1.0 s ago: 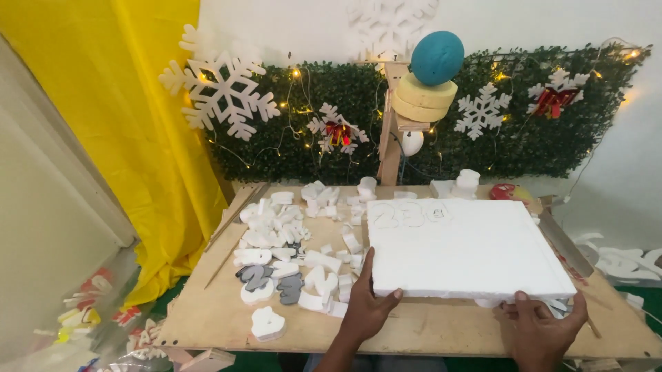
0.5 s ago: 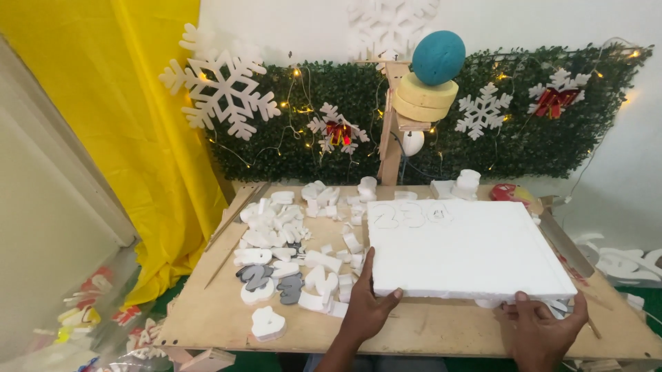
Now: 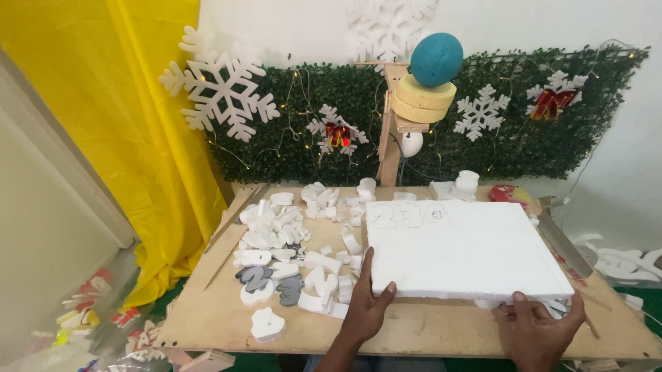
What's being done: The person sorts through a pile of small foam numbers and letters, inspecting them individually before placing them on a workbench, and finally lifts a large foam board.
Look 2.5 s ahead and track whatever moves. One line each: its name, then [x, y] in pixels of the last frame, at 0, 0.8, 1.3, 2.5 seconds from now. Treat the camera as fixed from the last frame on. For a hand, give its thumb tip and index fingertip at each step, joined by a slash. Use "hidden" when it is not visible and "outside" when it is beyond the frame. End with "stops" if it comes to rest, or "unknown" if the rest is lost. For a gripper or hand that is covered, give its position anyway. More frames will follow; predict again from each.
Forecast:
right hand: [516, 293]/[576, 294] [514, 292]/[574, 292] [513, 291]/[573, 292] [511, 287]/[574, 281]

